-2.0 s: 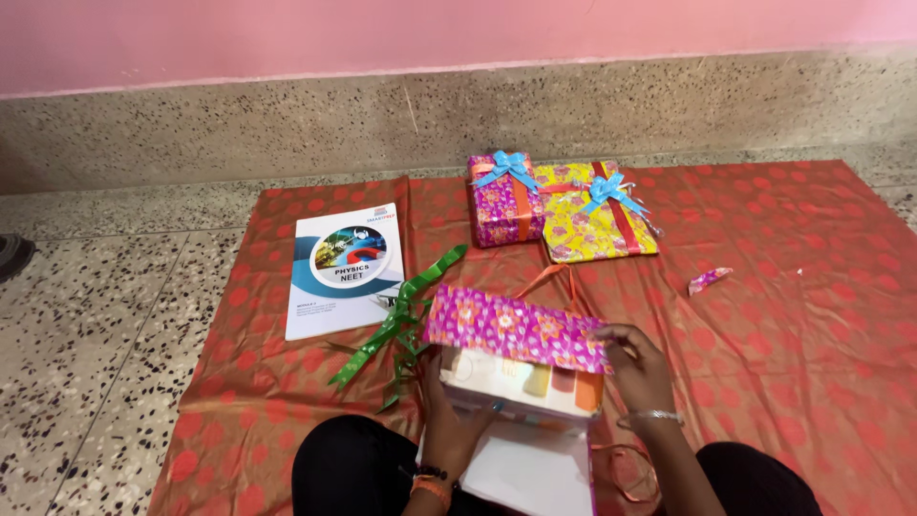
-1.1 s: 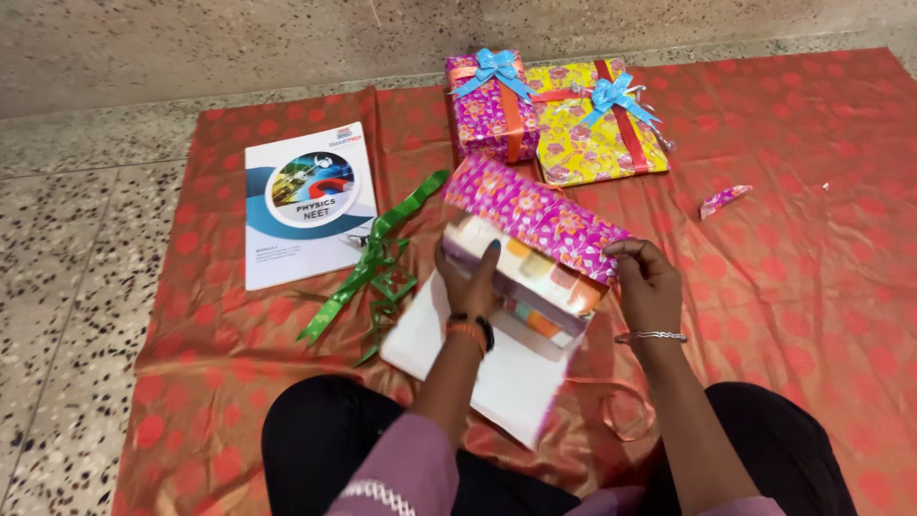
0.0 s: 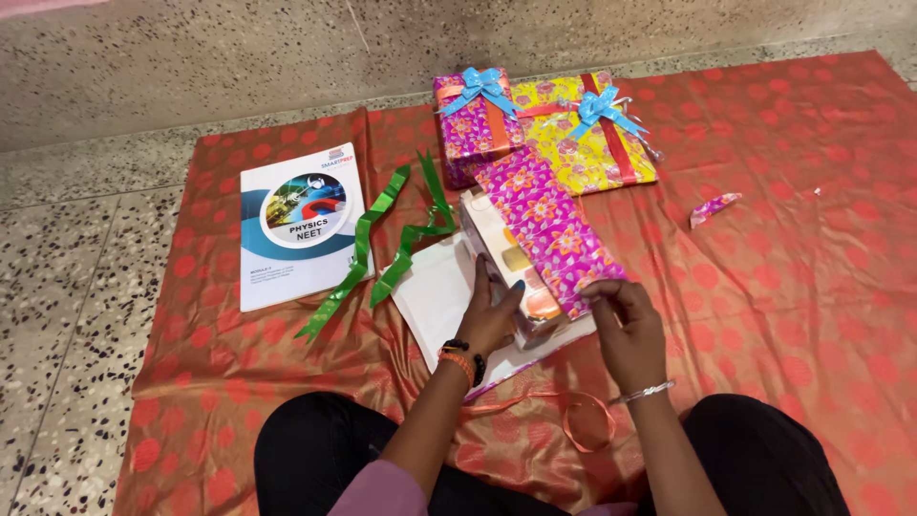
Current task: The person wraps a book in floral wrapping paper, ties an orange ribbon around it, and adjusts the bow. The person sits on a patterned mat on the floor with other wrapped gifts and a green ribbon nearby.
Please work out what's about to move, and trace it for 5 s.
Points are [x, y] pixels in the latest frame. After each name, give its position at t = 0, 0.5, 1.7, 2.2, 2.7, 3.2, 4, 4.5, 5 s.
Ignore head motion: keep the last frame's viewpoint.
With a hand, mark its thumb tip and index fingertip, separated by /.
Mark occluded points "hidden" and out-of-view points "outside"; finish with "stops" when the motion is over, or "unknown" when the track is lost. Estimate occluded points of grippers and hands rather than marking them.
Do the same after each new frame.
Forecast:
large box in pink floral wrapping paper: [536, 252] [508, 252] [498, 261] [528, 274] [546, 293] [544, 292] [546, 302] [519, 300] [532, 298]
left hand: [520, 284]/[481, 252] [474, 305]/[457, 278] [489, 277]/[470, 271] [491, 289]/[497, 280] [500, 291]/[508, 289] [498, 295]/[499, 294] [494, 283]/[455, 234] [492, 346]/[444, 309] [461, 308]/[438, 267]
right hand: [595, 300]/[588, 291] [519, 338]/[511, 332] [588, 281]/[601, 252] [581, 340]/[600, 329] [578, 405]/[588, 333] [552, 388]/[580, 349] [621, 362]/[608, 333] [585, 266]/[601, 222] [593, 307]/[621, 265]

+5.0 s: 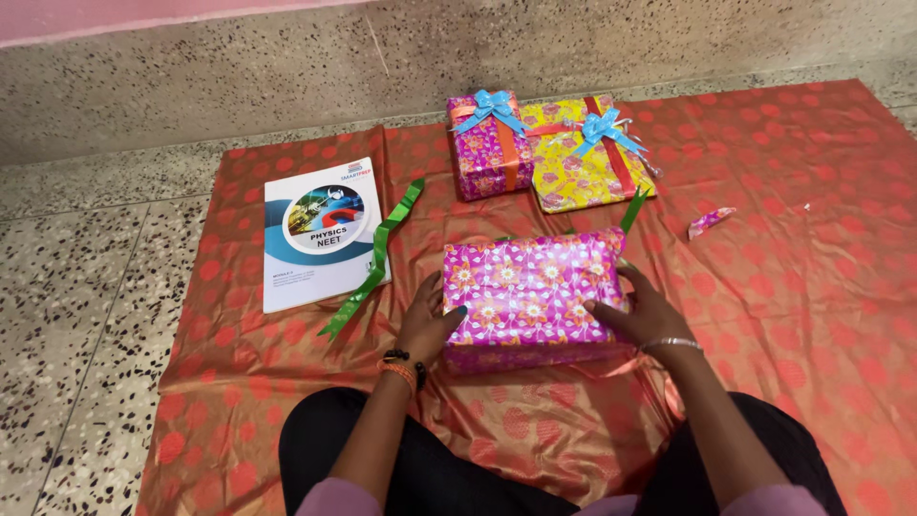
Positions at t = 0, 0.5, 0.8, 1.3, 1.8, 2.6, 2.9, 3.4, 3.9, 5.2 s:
left hand: [464, 310]/[441, 272] [460, 313]/[460, 308] [418, 323]/[425, 319] [438, 318]/[412, 280] [493, 292]/[493, 251] [491, 267]/[484, 252] [492, 257]/[481, 256] [510, 285]/[499, 245] [510, 281]/[496, 246] [501, 278]/[496, 242]
right hand: [590, 306]/[615, 269] [587, 306]/[602, 286] [582, 313]/[609, 286] [579, 319]/[611, 264] [498, 297]/[507, 256] [501, 279]/[516, 245] [513, 260]/[524, 257] [520, 251]/[527, 255] [543, 244]/[555, 261] [519, 286]/[526, 250]

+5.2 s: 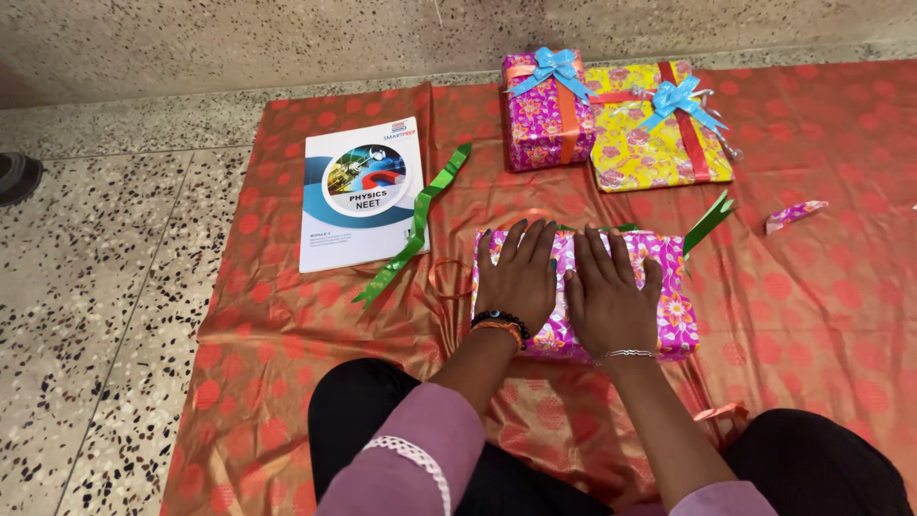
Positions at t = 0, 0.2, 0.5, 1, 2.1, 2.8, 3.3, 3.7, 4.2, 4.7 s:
left hand: [552, 263]/[550, 222] [541, 258]/[540, 227] [490, 261]/[487, 235] [486, 292]/[486, 293] [465, 286]/[461, 275] [559, 276]/[545, 228] [560, 268]/[545, 229] [564, 245]/[541, 236] [542, 228]/[532, 236] [506, 245]/[501, 271]
right hand: [572, 274]/[583, 234] [574, 275]/[585, 234] [575, 275]/[587, 232] [574, 275]/[587, 232] [577, 280]/[590, 236] [603, 284]/[617, 239] [652, 326]/[698, 255] [657, 357]/[654, 362] [623, 334]/[618, 341] [619, 321]/[609, 310]

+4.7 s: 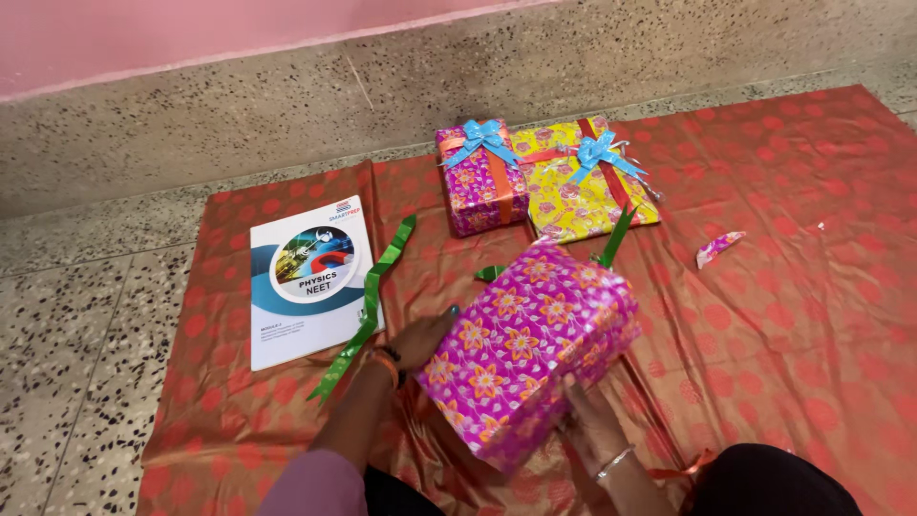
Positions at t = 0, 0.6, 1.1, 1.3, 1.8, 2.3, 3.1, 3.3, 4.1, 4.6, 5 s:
large box in pink floral wrapping paper: [530, 351] [542, 344] [555, 348] [546, 345] [524, 352] [512, 344] [512, 357] [510, 358] [517, 372] [508, 378] [512, 371]
left hand: [453, 314]/[454, 339] [465, 366]/[493, 369] [490, 383]/[503, 378] [501, 410]/[511, 398] [514, 424]/[528, 442] [383, 375]/[390, 381] [414, 369]/[408, 356] [425, 361]/[388, 333] [506, 326]/[480, 316] [504, 332]/[475, 305] [499, 362]/[457, 322]
right hand: [571, 376]/[563, 364] [599, 358]/[572, 357] [608, 339]/[581, 333] [592, 320]/[572, 309] [551, 303]/[544, 302] [638, 327]/[631, 305] [594, 373]/[596, 345] [598, 386]/[615, 331] [602, 383]/[605, 370] [638, 379]/[639, 339] [541, 353]/[541, 306]

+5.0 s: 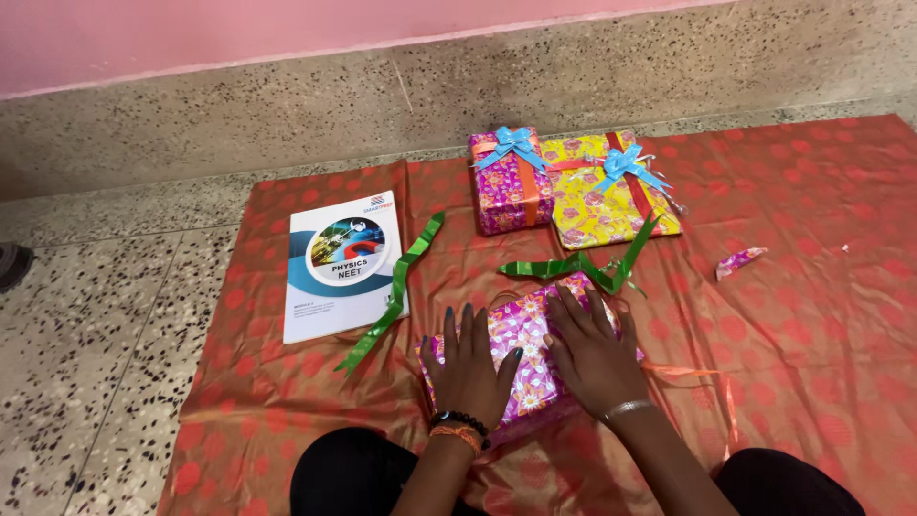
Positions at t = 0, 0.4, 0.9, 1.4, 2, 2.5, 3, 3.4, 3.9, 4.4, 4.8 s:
large box in pink floral wrapping paper: [527, 358] [520, 363] [530, 372] [529, 373] [531, 364] [515, 350] [518, 353] [509, 346] [496, 335] [535, 341] [538, 343]
left hand: [516, 349]/[478, 308] [519, 358]/[476, 312] [518, 354]/[498, 341] [507, 328]/[503, 338] [486, 319]/[483, 323] [484, 297]/[488, 309] [492, 309]/[471, 301] [474, 296]/[456, 295] [450, 284]/[449, 290] [505, 288]/[491, 288] [505, 291]/[491, 289]
right hand: [556, 342]/[559, 298] [552, 337]/[556, 294] [614, 391]/[607, 389] [595, 380]/[579, 370] [601, 367]/[569, 356] [572, 362]/[530, 360] [574, 359]/[548, 416] [579, 382]/[567, 401] [546, 371]/[521, 371] [541, 400]/[528, 387] [550, 403]/[537, 425]

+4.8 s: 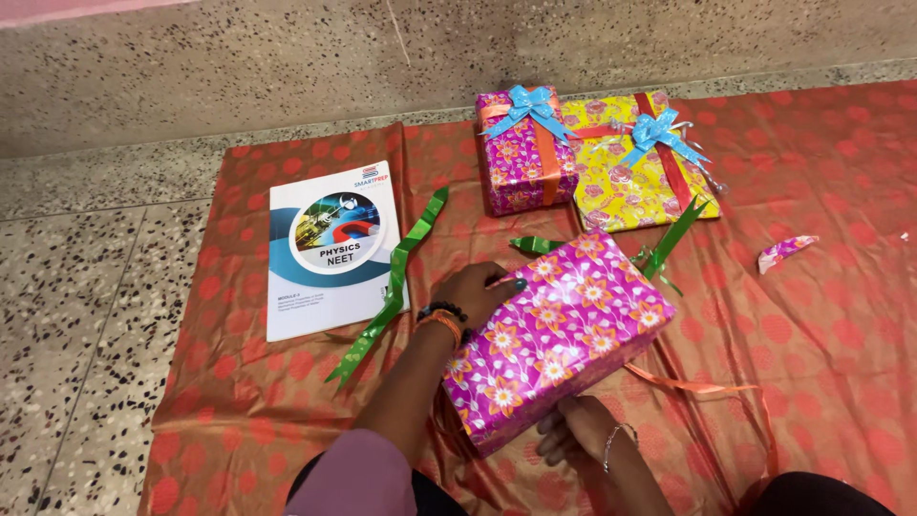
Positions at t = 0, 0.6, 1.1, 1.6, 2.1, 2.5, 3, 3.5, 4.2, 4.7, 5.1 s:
large box in pink floral wrapping paper: [553, 338] [539, 350] [533, 338] [534, 346] [533, 323] [539, 307] [527, 297] [527, 295] [539, 290] stops
left hand: [521, 286]/[504, 281] [463, 290]/[443, 271] [476, 370]/[456, 363] [461, 429]/[497, 437] [427, 382]/[458, 382] [414, 344]/[429, 343] [430, 252]/[417, 234] [531, 287]/[504, 233] [507, 278]/[504, 231] stops
right hand: [563, 400]/[549, 422] [587, 316]/[595, 272] [555, 310]/[577, 260] [553, 312]/[577, 261] [558, 301]/[591, 255] [562, 290]/[604, 251] [557, 284]/[608, 247] [555, 287]/[604, 248] [512, 282]/[533, 232] [564, 279]/[591, 233] [535, 267]/[566, 223]

